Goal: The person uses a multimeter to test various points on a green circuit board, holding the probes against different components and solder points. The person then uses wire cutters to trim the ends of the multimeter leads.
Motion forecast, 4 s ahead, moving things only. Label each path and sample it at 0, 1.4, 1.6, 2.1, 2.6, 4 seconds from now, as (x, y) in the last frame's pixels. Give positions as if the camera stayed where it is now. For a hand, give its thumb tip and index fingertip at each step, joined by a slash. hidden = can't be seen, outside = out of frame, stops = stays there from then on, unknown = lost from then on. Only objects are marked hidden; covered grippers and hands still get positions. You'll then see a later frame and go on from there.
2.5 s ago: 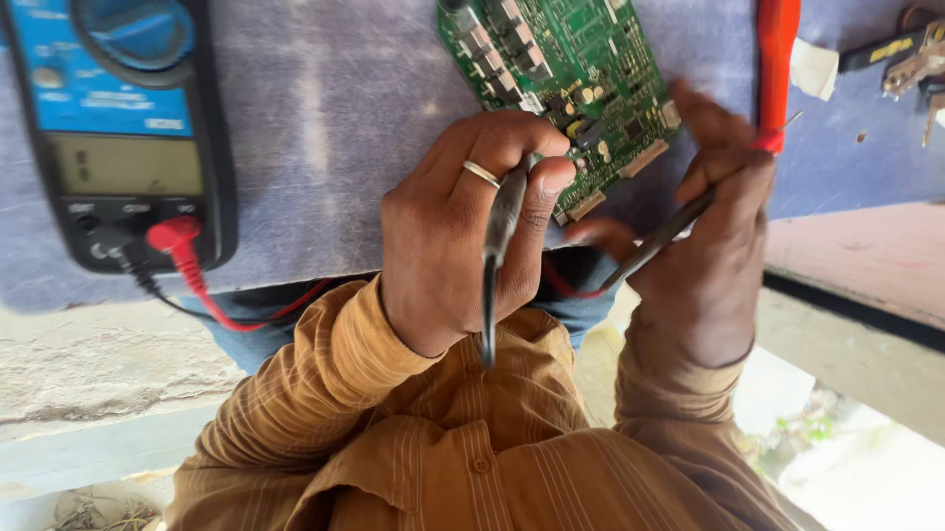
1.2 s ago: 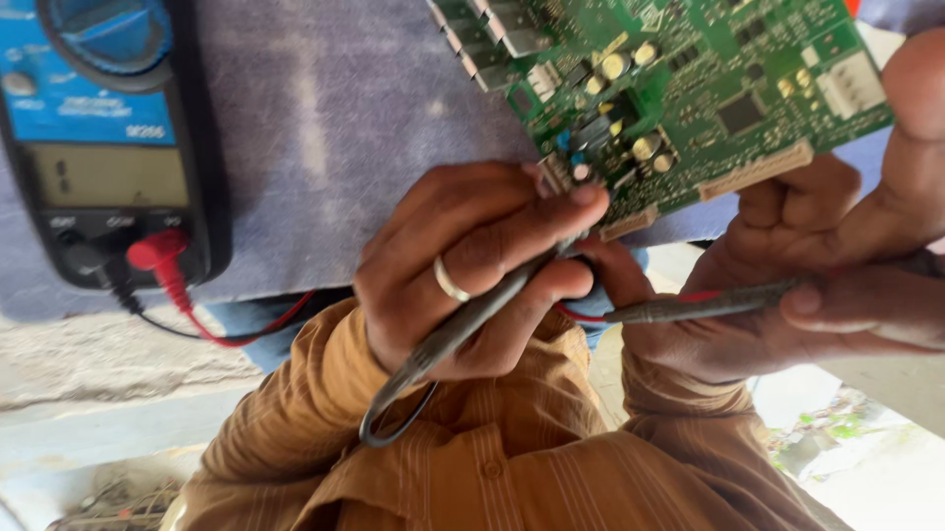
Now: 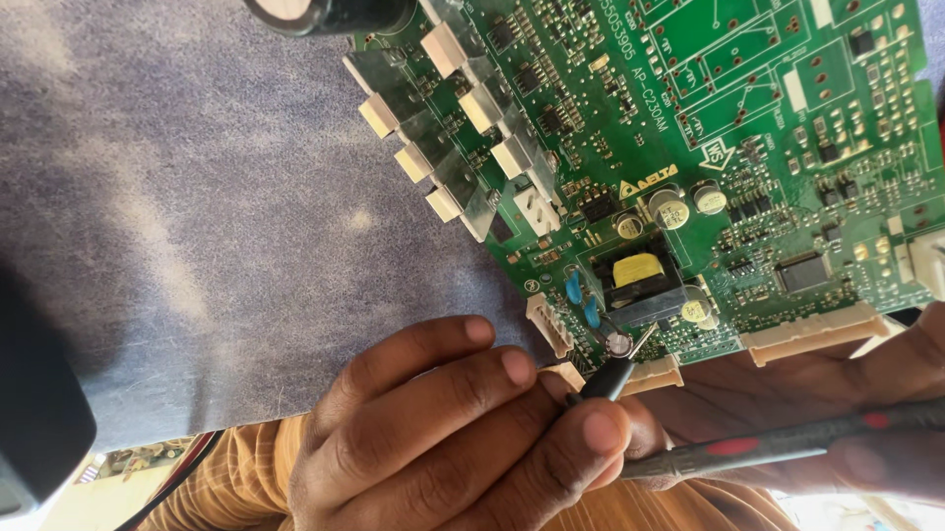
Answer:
green circuit board with yellow wire: (679, 133) (591, 139) (586, 147) (531, 142) (558, 100) (401, 382)
black multimeter probe: (602, 383) (481, 370) (479, 377) (434, 419) (433, 407) outside
red multimeter probe: (797, 440) (814, 453) (795, 439) (733, 477) (723, 450) outside
left hand: (635, 429)/(603, 407) (603, 375)/(546, 279) (608, 370)/(550, 271) (578, 383)/(521, 288) (592, 336)/(518, 261) (403, 512)/(372, 472)
right hand: (720, 395)/(828, 389) (664, 408)/(708, 401) (653, 402)/(706, 393) (636, 386)/(725, 378) (615, 377)/(739, 373) (604, 508)/outside

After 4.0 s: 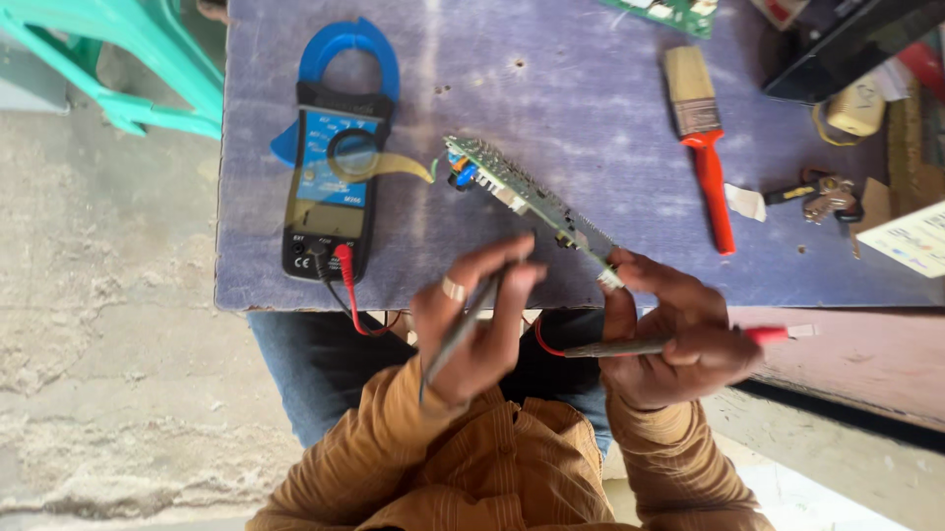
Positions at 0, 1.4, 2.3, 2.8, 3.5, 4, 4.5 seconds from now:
green circuit board with yellow wire: (532, 204) (564, 210) (726, 232) (680, 239) (552, 230) (532, 207) (531, 195)
black multimeter probe: (461, 327) (511, 278) (561, 211) (505, 243) (438, 276) (489, 293) (491, 289)
red multimeter probe: (672, 345) (637, 317) (731, 325) (708, 355) (624, 360) hidden hidden
left hand: (523, 272)/(518, 240) (562, 297)/(554, 247) (718, 242)/(711, 189) (673, 288)/(658, 234) (503, 285)/(469, 247) (543, 292)/(520, 247) (549, 283)/(534, 252)
right hand: (603, 294)/(679, 326) (577, 305)/(628, 288) (722, 277)/(740, 272) (696, 302)/(634, 335) (581, 318)/(623, 335) (825, 405)/(789, 379) (766, 372)/(712, 330)

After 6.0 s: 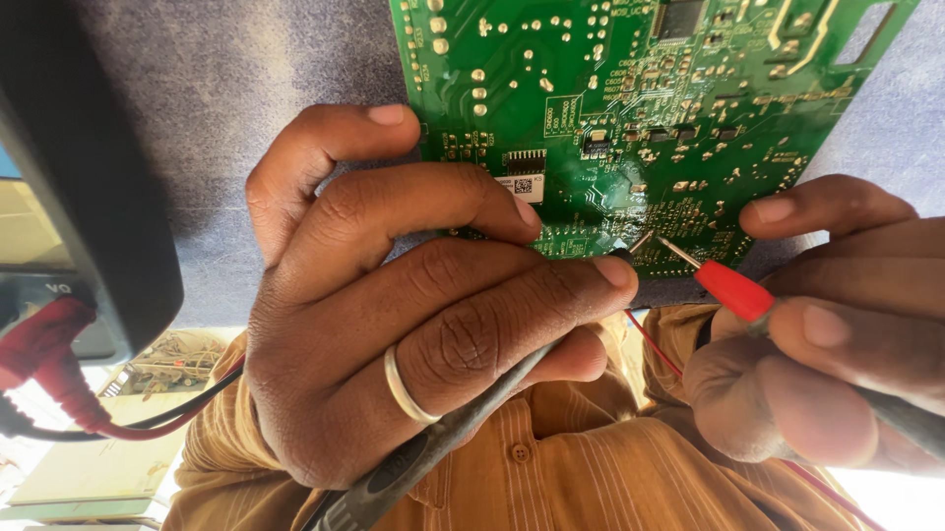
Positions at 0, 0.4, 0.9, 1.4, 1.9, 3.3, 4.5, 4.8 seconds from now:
green circuit board with yellow wire: (628, 103) (630, 103) (649, 22) (649, 24) (647, 19) (655, 4) stops
black multimeter probe: (480, 406) (485, 402) (469, 405) (460, 403) (468, 409) (477, 403) stops
red multimeter probe: (827, 361) (835, 361) (826, 392) (832, 400) (824, 402) (832, 415) (815, 405) (823, 413)
left hand: (605, 346)/(609, 261) (607, 344)/(611, 258) (620, 342)/(615, 248) (622, 344)/(613, 242) (633, 326)/(624, 238) (650, 331)/(651, 222) (648, 313)/(645, 219) (649, 311)/(651, 222)
right hand: (691, 358)/(803, 310) (679, 379)/(780, 297) (720, 361)/(794, 308) (722, 360)/(799, 306) (707, 371)/(783, 310) (725, 387)/(817, 319) (721, 363)/(794, 305) (719, 357)/(810, 299)

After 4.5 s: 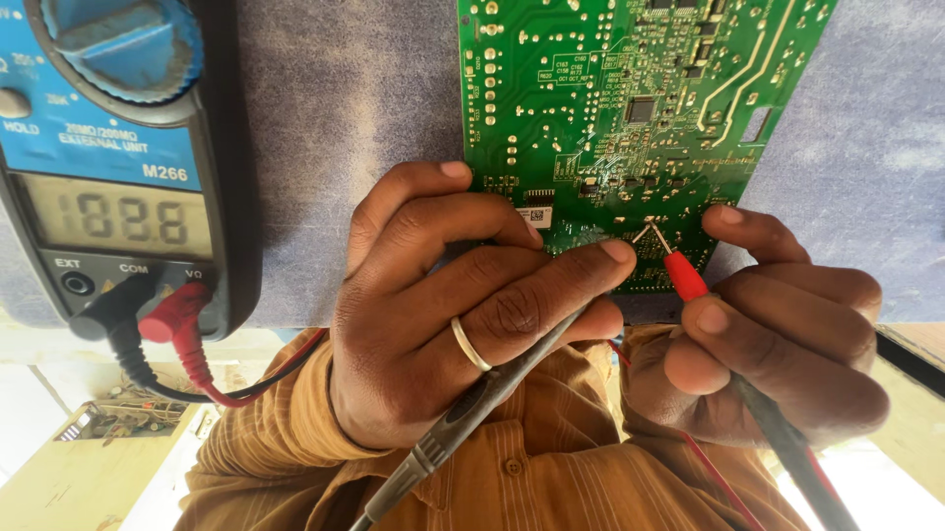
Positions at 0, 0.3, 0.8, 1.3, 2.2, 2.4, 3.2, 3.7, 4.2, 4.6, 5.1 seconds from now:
green circuit board with yellow wire: (623, 118) (623, 123) (623, 126) (628, 147) (603, 201) (612, 228) (797, 152) (802, 113) (712, 177) (796, 140) (690, 200)
black multimeter probe: (495, 388) (495, 390) (500, 389) (399, 385) (312, 330) (304, 358) (336, 419) (406, 416) (387, 402) (429, 382) (396, 391)
red multimeter probe: (756, 398) (758, 400) (758, 403) (868, 349) (781, 324) (747, 350) (928, 421) (944, 340) (875, 400) (930, 364) (850, 374)
left hand: (627, 324)/(622, 251) (628, 322)/(626, 253) (633, 327)/(629, 257) (546, 433)/(562, 261) (367, 308)/(440, 208) (366, 342)/(446, 218) (447, 405)/(497, 320) (524, 381)/(538, 339) (506, 406)/(518, 343) (546, 359)/(546, 341) (532, 328)/(545, 295)
right hand: (685, 366)/(739, 324) (681, 358)/(747, 317) (668, 361)/(736, 320) (767, 357)/(829, 306) (656, 249)/(770, 242) (587, 293)/(727, 259) outside/(940, 269) (862, 275)/outside (803, 279)/(888, 319) (909, 254)/outside (759, 282)/(829, 284)

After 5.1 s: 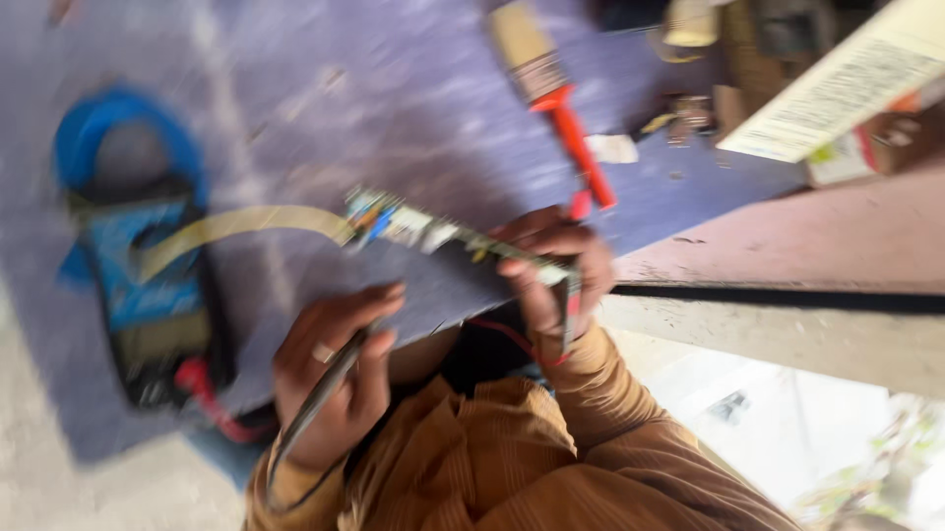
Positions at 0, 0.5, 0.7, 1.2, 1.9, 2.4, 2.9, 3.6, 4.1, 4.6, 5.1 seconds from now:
green circuit board with yellow wire: (450, 239) (443, 225) (443, 225) (443, 225) (443, 225) (443, 225) (443, 225) (472, 185) (456, 206) (468, 199) (488, 201)
black multimeter probe: (328, 383) (323, 346) (313, 341) (327, 328) (328, 335) (326, 336) (334, 328) (338, 340) (299, 382) (300, 386) (382, 352)
red multimeter probe: (573, 280) (625, 275) (688, 235) (756, 183) (729, 56) (744, 61) (728, 78) (602, 218) (559, 173) (586, 261) (597, 272)
left hand: (389, 321)/(389, 302) (379, 305)/(372, 287) (373, 294)/(363, 274) (381, 271)/(367, 275) (382, 277)/(368, 272) (375, 272)/(355, 277) (378, 270)/(377, 258) (377, 298)/(365, 282) (349, 331)/(349, 305) (351, 330)/(340, 300) (439, 290)/(401, 266)
right hand: (505, 259)/(530, 245) (577, 330)/(580, 246) (606, 247)/(645, 199) (706, 161)/(751, 143) (724, 44)/(742, 25) (730, 47)/(747, 39) (706, 35)/(722, 31) (522, 187)/(562, 164) (512, 164)/(543, 153) (525, 215)/(584, 221) (533, 218)/(569, 204)

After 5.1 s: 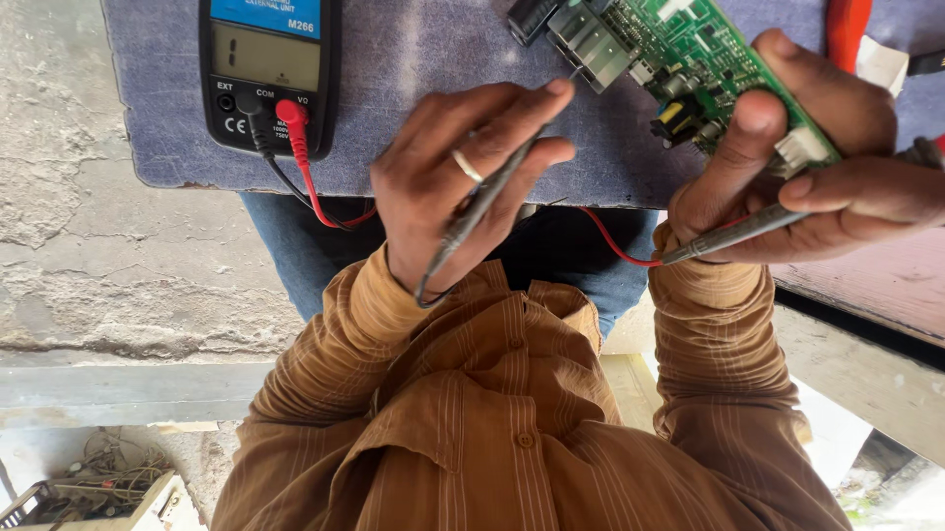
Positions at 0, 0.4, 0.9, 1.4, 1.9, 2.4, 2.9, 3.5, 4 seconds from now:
green circuit board with yellow wire: (687, 66) (686, 71) (680, 71) (579, 124) (617, 100) (639, 99) (628, 65) (641, 126) (649, 37)
black multimeter probe: (484, 199) (506, 190) (510, 201) (474, 348) (460, 318) (485, 188) (481, 159) stops
red multimeter probe: (783, 215) (781, 237) (781, 255) (669, 315) (714, 230) (878, 210) (729, 144) (699, 252) (806, 221)
left hand: (580, 154)/(565, 93) (584, 146)/(587, 72) (593, 134)/(608, 66) (563, 291)/(576, 271) (564, 245)/(558, 203) (584, 142)/(579, 52) (584, 149)/(569, 58) (577, 153)/(558, 63) (575, 159)/(557, 70)
right hand: (741, 111)/(798, 111) (760, 99)/(780, 81) (725, 154)/(760, 142) (618, 267)/(639, 291) (667, 215)/(684, 213) (883, 315)/(795, 219) (683, 123)/(696, 80) (618, 266)/(659, 249) (668, 238)/(706, 225)

